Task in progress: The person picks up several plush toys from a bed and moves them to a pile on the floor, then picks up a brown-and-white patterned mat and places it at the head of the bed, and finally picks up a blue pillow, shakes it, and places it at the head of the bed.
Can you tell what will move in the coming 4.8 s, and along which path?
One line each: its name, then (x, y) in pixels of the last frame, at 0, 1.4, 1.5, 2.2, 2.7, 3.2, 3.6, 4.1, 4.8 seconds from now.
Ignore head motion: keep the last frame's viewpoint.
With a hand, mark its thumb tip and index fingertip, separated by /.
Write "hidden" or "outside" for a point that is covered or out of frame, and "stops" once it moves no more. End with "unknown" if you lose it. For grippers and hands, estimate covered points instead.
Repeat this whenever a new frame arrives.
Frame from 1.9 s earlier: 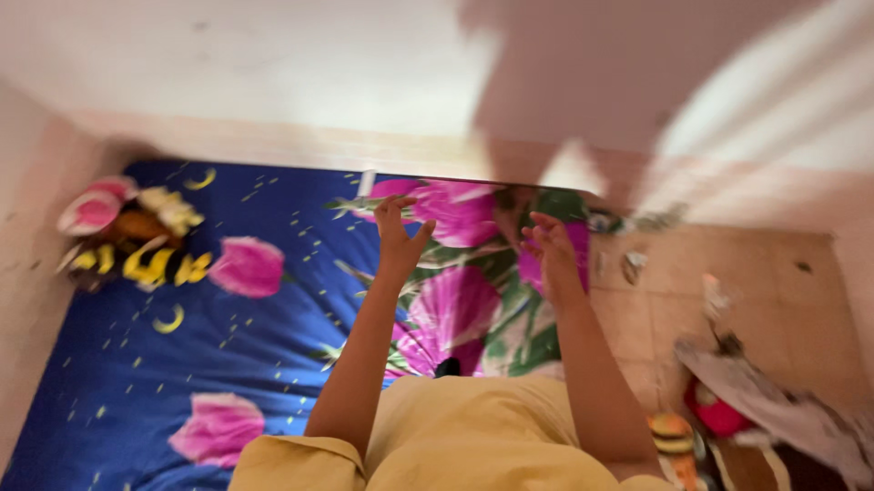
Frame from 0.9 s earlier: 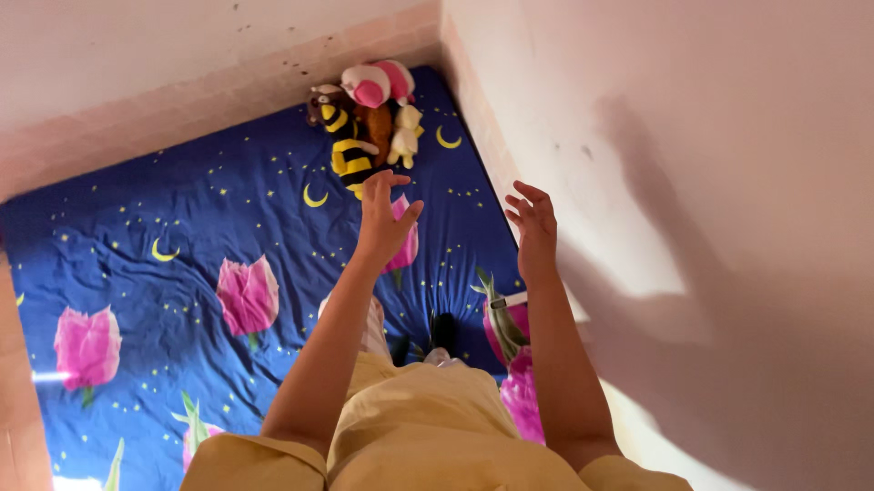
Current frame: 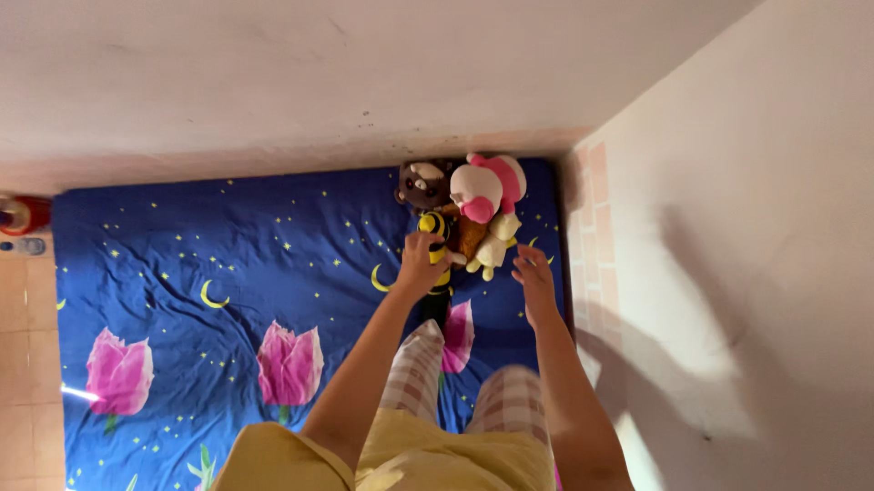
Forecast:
yellow and black striped bee plush: (436, 239) (444, 232) (446, 232) (490, 157) (564, 130) (641, 188) (661, 351) outside outside
pink pig plush: (486, 185) (492, 204) (491, 210) (557, 173) (614, 187) (644, 299) (601, 440) outside outside
left hand: (450, 258)/(438, 237) (451, 241)/(436, 228) (451, 245)/(435, 232) (488, 192)/(476, 168) (535, 154)/(518, 126) (602, 193)/(609, 164) (619, 313)/(621, 287) outside outside
right hand: (522, 264)/(520, 251) (481, 231)/(501, 217) (478, 237)/(500, 224) (573, 188)/(570, 189) (656, 202)/(645, 205) (673, 337)/(671, 335) (596, 486)/(601, 488) outside outside

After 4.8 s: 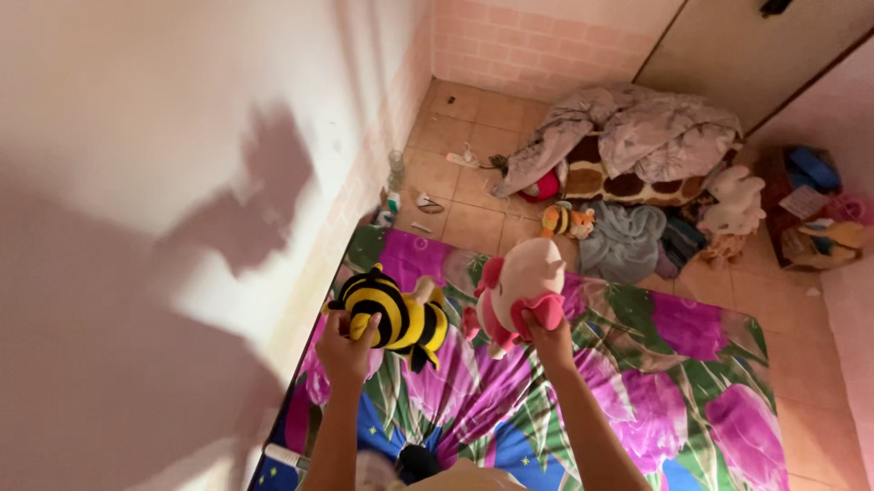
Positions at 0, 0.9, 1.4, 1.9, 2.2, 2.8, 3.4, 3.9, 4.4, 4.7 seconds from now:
yellow and black striped bee plush: (389, 314) (611, 11) (726, 18) outside outside outside hidden hidden hidden hidden
pink pig plush: (519, 293) (604, 222) (633, 263) (687, 202) (672, 218) (672, 218) (672, 218) hidden hidden hidden
left hand: (378, 316)/(355, 324) (562, 135)/(543, 130) (629, 138)/(617, 134) (729, 97)/(726, 94) (731, 96)/(728, 96) (651, 132)/(644, 135) (573, 151)/(567, 149) (463, 365)/(449, 362) outside outside
right hand: (526, 313)/(530, 308) (631, 188)/(645, 175) (690, 210)/(706, 197) (779, 174)/(789, 157) (768, 213)/(768, 214) (733, 167)/(732, 164) (615, 159)/(612, 153) (475, 251)/(466, 247) (425, 424)/(414, 433) outside

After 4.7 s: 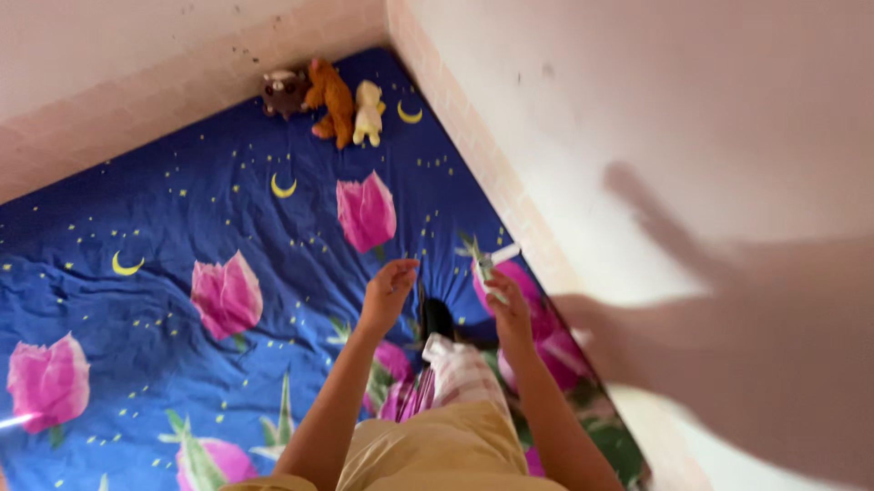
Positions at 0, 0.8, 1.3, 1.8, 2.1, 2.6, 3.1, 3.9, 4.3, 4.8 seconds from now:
fuzzy orange-brown teddy bear: (329, 102) (329, 102) (329, 102) (329, 102) (329, 102) (344, 115) (310, 33) outside outside (91, 74)
left hand: (413, 273)/(415, 262) (343, 126)/(342, 121) outside (289, 55)/(287, 55) (310, 91)/(309, 91) (311, 129)/(311, 130) (302, 54)/(290, 45) outside outside (13, 55)/outside
right hand: (489, 297)/(491, 276) (433, 92)/(429, 87) outside (345, 48)/(344, 46) (350, 102)/(350, 93) (362, 127)/(367, 123) (340, 45)/(329, 33) outside outside (73, 43)/(58, 40)

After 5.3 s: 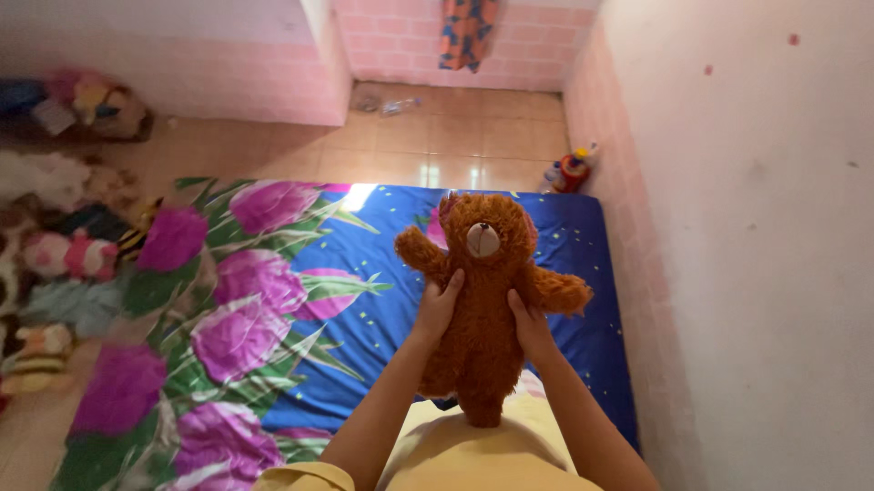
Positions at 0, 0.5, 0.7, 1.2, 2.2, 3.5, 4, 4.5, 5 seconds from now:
fuzzy orange-brown teddy bear: (482, 303) (355, 258) (303, 214) (172, 152) outside (104, 276) (104, 276) hidden hidden
left hand: (460, 275)/(450, 256) (321, 261)/(306, 246) (258, 207)/(246, 206) (141, 168)/(92, 165) outside outside outside outside (132, 473)/outside
right hand: (511, 292)/(511, 284) (375, 234)/(371, 230) (324, 193)/(323, 192) (196, 132)/(189, 133) outside outside outside outside outside

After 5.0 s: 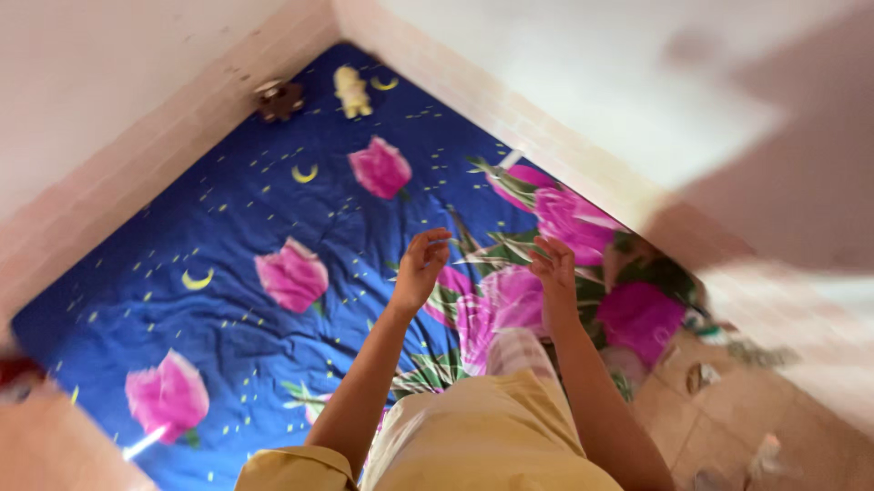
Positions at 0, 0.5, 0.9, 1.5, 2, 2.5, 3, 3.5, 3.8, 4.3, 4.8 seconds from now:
round dark brown bear plush: (277, 100) (277, 100) (277, 100) (277, 100) (277, 100) (277, 100) (277, 100) (288, 107) (293, 103) (246, 16) (259, 36)
small pale yellow plush: (352, 91) (352, 91) (352, 91) (352, 91) (352, 91) (352, 91) (346, 92) (343, 104) (331, 101) (302, 28) (336, 38)
left hand: (445, 250)/(445, 234) (347, 134)/(338, 122) (296, 26)/(292, 19) (251, 1)/outside (246, 15)/(241, 4) (296, 64)/(294, 59) (289, 89)/(279, 80) (284, 106)/(263, 118) (282, 100)/(272, 107) (232, 10)/(219, 15) (245, 27)/(228, 39)
right hand: (535, 265)/(546, 240) (418, 92)/(417, 78) outside outside (290, 26)/(296, 20) (323, 74)/(329, 67) (343, 81)/(366, 76) (333, 105)/(353, 90) (321, 99)/(341, 94) (278, 18)/(312, 18) (320, 27)/(345, 31)

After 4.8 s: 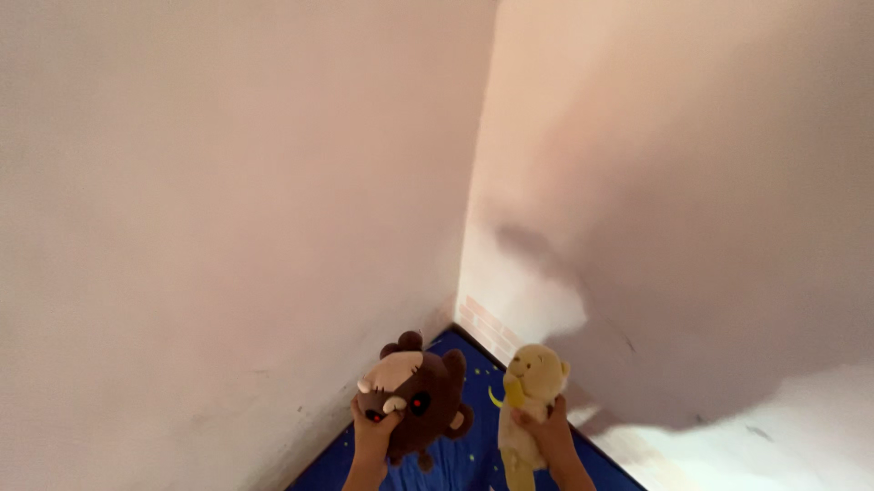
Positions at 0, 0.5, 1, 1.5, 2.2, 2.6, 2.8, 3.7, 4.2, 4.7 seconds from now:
round dark brown bear plush: (412, 398) (505, 436) outside outside outside outside outside hidden hidden hidden
small pale yellow plush: (529, 406) outside outside outside outside outside outside hidden hidden hidden
left hand: (400, 408)/(363, 391) (488, 467)/(450, 392) outside outside outside outside outside unknown
right hand: (515, 409)/(541, 389) outside outside outside unknown

